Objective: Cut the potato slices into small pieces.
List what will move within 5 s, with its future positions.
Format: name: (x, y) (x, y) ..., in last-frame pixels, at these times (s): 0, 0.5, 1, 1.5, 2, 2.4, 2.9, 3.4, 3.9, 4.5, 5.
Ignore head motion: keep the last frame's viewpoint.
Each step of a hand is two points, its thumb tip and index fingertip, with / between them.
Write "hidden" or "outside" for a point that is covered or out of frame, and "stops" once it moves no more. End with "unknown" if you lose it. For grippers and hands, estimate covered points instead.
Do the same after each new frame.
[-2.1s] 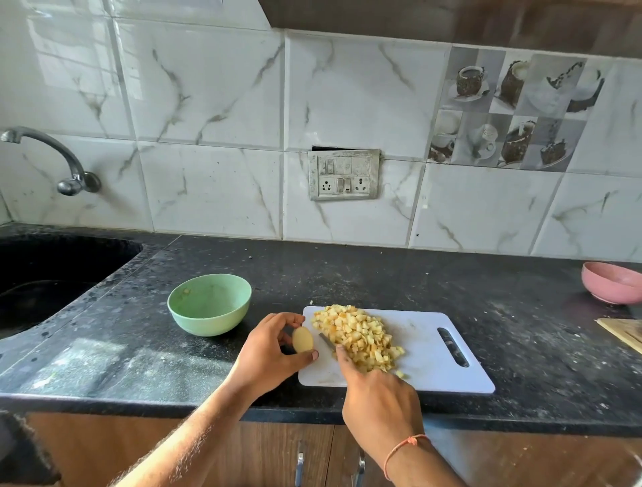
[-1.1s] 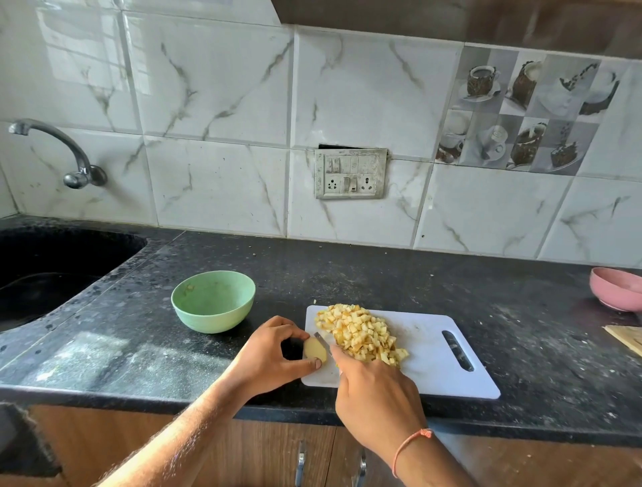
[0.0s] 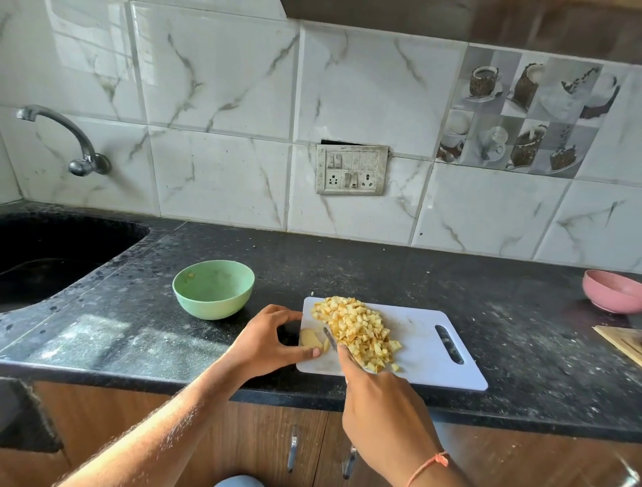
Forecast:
knife with yellow handle: (335, 345) (319, 340) (309, 339) (321, 344) (321, 344) (332, 354) (350, 368) (317, 350) (317, 351) (341, 378) (386, 340)
potato slice: (311, 340) (310, 340) (306, 337) (315, 347) (319, 343) (323, 348) stops
left hand: (318, 351)/(305, 315) (311, 362)/(310, 338) (305, 359)/(309, 347) (304, 361)/(309, 351) (307, 362)/(319, 347) (304, 360)/(319, 349) (303, 365)/(314, 355) (303, 364)/(312, 358) (302, 364)/(313, 357) (302, 363)/(312, 357) (302, 349)/(322, 331)
right hand: (354, 377)/(343, 326) (340, 366)/(326, 321) (336, 363)/(316, 323) (353, 376)/(328, 329) (351, 376)/(330, 327) (362, 385)/(338, 340) (376, 399)/(357, 341) (345, 384)/(325, 332) (348, 385)/(324, 338) (373, 415)/(349, 355) (397, 349)/(384, 319)

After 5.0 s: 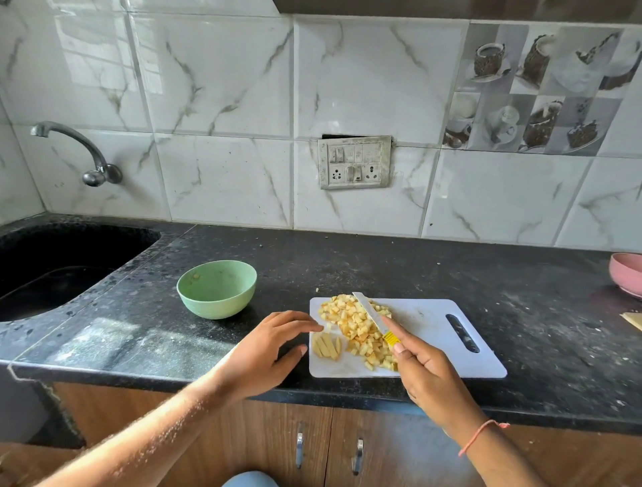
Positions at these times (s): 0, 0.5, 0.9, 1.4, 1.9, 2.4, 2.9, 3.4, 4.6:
knife with yellow handle: (387, 334) (390, 335) (390, 335) (390, 335) (391, 335) (389, 335) (387, 335) (388, 334) (352, 356)
left hand: (304, 346)/(323, 326) (320, 348)/(332, 335) (328, 342)/(332, 332) (329, 350)/(334, 339) (316, 341)/(322, 333) (322, 351)/(325, 337) (331, 355)/(339, 344) (338, 352)/(349, 342) (327, 350)/(334, 334)
right hand: (400, 343)/(385, 313) (402, 342)/(389, 312) (402, 342)/(389, 312) (402, 342)/(391, 313) (403, 342)/(391, 312) (399, 342)/(386, 313) (397, 342)/(382, 315) (399, 341)/(385, 312) (366, 389)/(361, 337)

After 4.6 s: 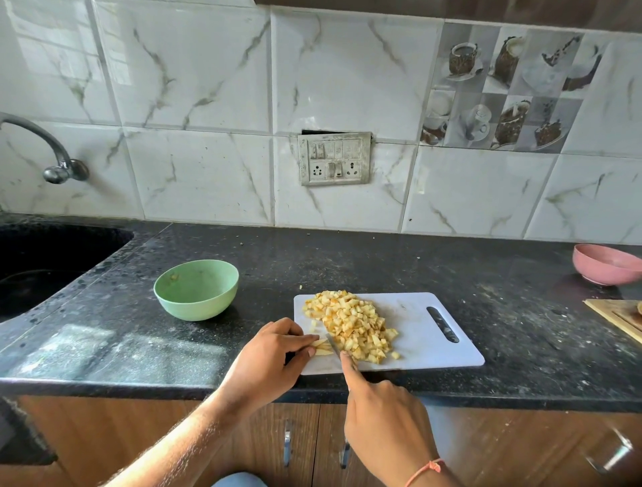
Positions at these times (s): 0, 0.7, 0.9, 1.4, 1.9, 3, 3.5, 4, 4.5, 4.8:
knife with yellow handle: (338, 352) (338, 340) (331, 343) (326, 349) (337, 366) (321, 362) (333, 355) (310, 348) (328, 361) (322, 348)
potato slice: (323, 346) (323, 347) (322, 346) (321, 348) (321, 347) (318, 347) (313, 348) (311, 347) stops
left hand: (312, 347)/(318, 331) (314, 348)/(319, 336) (314, 347)/(316, 338) (313, 350)/(317, 338) (314, 347)/(317, 336) (312, 348)/(317, 337) (306, 350)/(310, 344) (306, 350)/(310, 347) stops
right hand: (352, 384)/(346, 333) (350, 366)/(348, 319) (342, 370)/(342, 322) (340, 388)/(329, 334) (351, 414)/(351, 347) (337, 410)/(324, 348) (349, 394)/(340, 335) (328, 389)/(315, 333) (353, 409)/(336, 343) (340, 386)/(332, 327)

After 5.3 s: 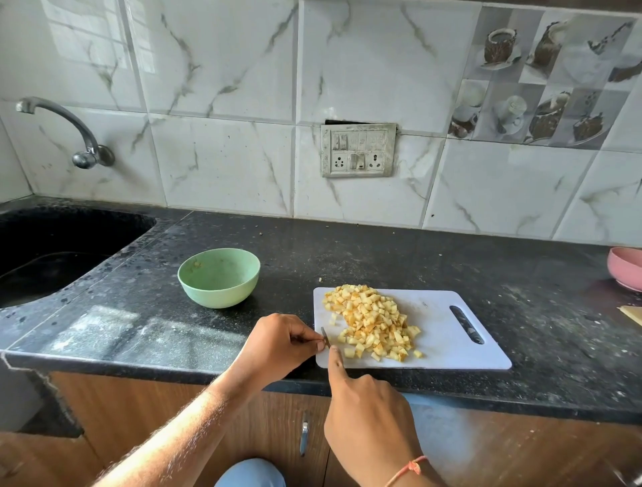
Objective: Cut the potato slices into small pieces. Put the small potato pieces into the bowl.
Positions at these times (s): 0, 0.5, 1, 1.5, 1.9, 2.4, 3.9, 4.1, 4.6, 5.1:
knife with yellow handle: (329, 344) (342, 358) (436, 319) (457, 313) (497, 307) (484, 310) hidden hidden (491, 331) (491, 331)
white plastic cutting board: (407, 326) (407, 326) (407, 326) (408, 329) (408, 331) (402, 332) (378, 280) (380, 272) (412, 246) (395, 248)
green bowl: (219, 278) (219, 278) (219, 278) (219, 278) (219, 278) (219, 278) (219, 278) (219, 278) (279, 287) (374, 317)
left hand: (322, 345)/(324, 343) (322, 345)/(323, 344) (324, 343)/(324, 342) (339, 324)/(339, 326) (331, 302)/(332, 315) (317, 282)/(312, 309) (288, 260)/(304, 268) (234, 220)/(241, 227) (245, 281)/(250, 258) (293, 237)/(319, 247)
right hand: (345, 389)/(335, 330) (369, 409)/(348, 342) (449, 327)/(435, 299) (464, 323)/(461, 292) (499, 318)/(502, 295) (493, 336)/(500, 297) (456, 290)/(447, 293) (462, 281)/(455, 282) (491, 269)/(489, 269) (473, 260)/(469, 260)

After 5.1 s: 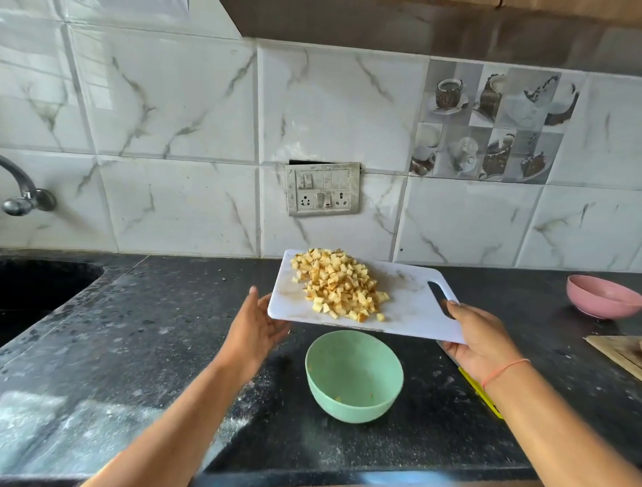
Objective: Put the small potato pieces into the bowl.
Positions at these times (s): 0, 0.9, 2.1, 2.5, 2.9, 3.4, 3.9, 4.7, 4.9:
white plastic cutting board: (366, 293) (360, 313) (354, 312) stops
pile of diced potato: (337, 284) (277, 277) (313, 289) (321, 291) (314, 285) (319, 285) (352, 386) (339, 290) (349, 381)
left hand: (255, 289)/(285, 296) (274, 285)/(302, 291) (270, 286)/(298, 294) (270, 285)/(297, 292) (270, 285)/(299, 295) (270, 283)/(301, 292) stops
right hand: (445, 305)/(441, 304) (288, 295)/(282, 279) (327, 333)/(321, 327) (360, 320)/(356, 298) (331, 321)/(320, 307) (321, 344)/(314, 344) (273, 281)/(279, 264) (306, 339)/(310, 330) (321, 340)/(327, 341)

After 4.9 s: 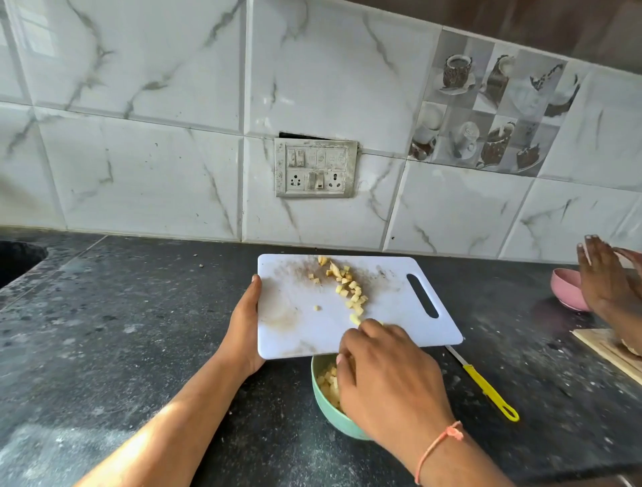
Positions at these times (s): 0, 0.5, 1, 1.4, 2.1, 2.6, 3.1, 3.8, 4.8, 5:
white plastic cutting board: (355, 304) (351, 303) (353, 303) (354, 302) (353, 303) (357, 306) (353, 303) (321, 281) (325, 297) (335, 300)
green bowl: (336, 396) (336, 396) (336, 396) (336, 396) (336, 396) (336, 396) (336, 396) (336, 396) (386, 398) (377, 318)
pile of diced potato: (329, 383) (329, 383) (329, 383) (329, 383) (329, 383) (329, 383) (329, 383) (329, 383) (367, 385) (360, 347)
left hand: (261, 276)/(294, 282) (260, 275)/(292, 282) (261, 275)/(293, 282) (261, 276)/(293, 281) (260, 274)/(293, 280) (260, 276)/(294, 286) (256, 275)/(289, 282) (232, 273)/(259, 274) (241, 274)/(265, 277) (260, 274)/(279, 283)
right hand: (335, 348)/(339, 348) (349, 268)/(339, 264) (337, 267)/(334, 268) (352, 346)/(346, 338) (351, 265)/(350, 242) (347, 320)/(324, 313) (359, 320)/(334, 316) (404, 345)/(410, 337) (410, 356)/(388, 338) (402, 324)/(387, 306)

